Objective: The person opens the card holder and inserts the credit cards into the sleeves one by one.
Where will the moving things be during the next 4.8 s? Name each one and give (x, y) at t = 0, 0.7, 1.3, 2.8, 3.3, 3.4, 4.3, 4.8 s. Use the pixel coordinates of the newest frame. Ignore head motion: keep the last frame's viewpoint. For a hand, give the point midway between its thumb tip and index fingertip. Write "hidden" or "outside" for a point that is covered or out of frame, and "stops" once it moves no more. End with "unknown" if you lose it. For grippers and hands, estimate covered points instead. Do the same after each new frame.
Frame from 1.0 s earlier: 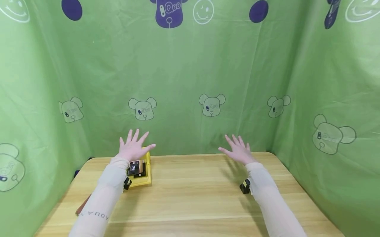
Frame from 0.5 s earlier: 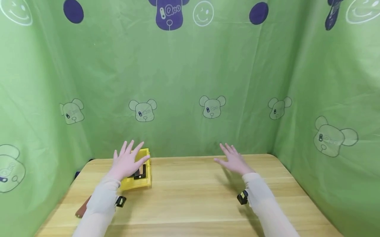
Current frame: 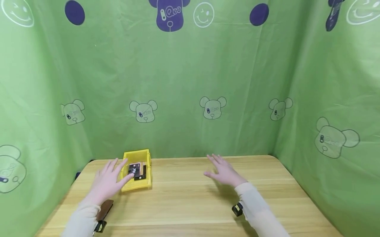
brown leather card holder: (104, 209) (100, 209) (107, 207) (173, 200) (180, 195) (180, 194) (188, 187) (189, 188)
left hand: (141, 165) (111, 198) (115, 206) (179, 199) (186, 194) (187, 193) (194, 184) (195, 184)
right hand: (215, 163) (208, 177) (198, 184) (191, 190) (194, 193) (195, 193) (204, 186) (202, 185)

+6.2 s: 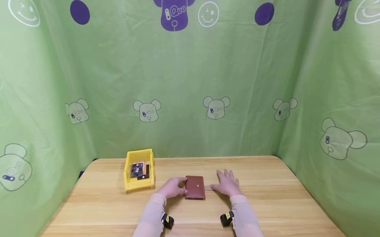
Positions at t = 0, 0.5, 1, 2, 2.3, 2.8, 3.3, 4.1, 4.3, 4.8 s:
brown leather card holder: (195, 187) (195, 187) (194, 187) (195, 190) (191, 189) (185, 190) stops
right hand: (223, 177) (219, 180) (218, 189) stops

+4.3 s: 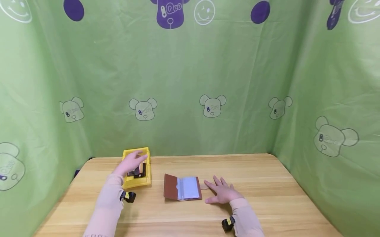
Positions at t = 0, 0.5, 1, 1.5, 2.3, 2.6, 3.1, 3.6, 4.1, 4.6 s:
black VIP card: (134, 172) (134, 172) (138, 169) (137, 169) (140, 169) (141, 168) (142, 166) (142, 163) (139, 161) (136, 159)
left hand: (156, 153) (148, 152) (150, 154) (147, 152) (146, 154) (146, 154) (148, 155) (150, 160) (144, 159) (141, 158)

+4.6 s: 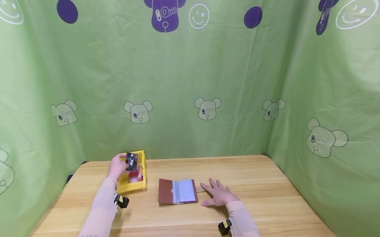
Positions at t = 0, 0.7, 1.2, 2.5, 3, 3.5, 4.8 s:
black VIP card: (131, 162) (143, 163) (162, 174) (173, 191) (176, 192) (181, 192) (188, 192)
left hand: (136, 161) (149, 161) (167, 170) (180, 187) (182, 186) (185, 185) (192, 193)

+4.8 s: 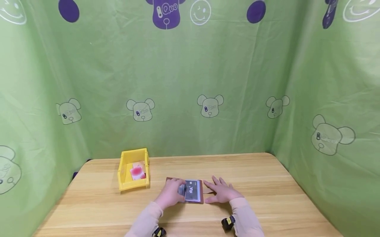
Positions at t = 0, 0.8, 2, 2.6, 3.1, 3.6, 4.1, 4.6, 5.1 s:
black VIP card: (191, 190) (188, 184) (189, 182) (174, 185) stops
left hand: (195, 190) (191, 188) (201, 185) (178, 181) (163, 176) (148, 158) (146, 159) (146, 159) (146, 165)

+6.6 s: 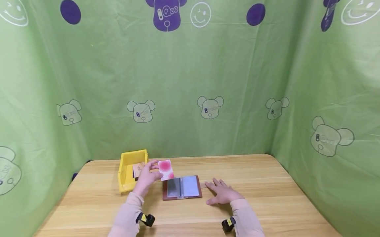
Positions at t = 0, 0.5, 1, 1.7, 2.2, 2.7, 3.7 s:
pink and white card: (166, 170) (178, 177) (187, 184) (191, 180) (195, 177) (196, 178) (187, 185)
left hand: (170, 167) (182, 174) (190, 180) (187, 173) (181, 185) (181, 191) (178, 189)

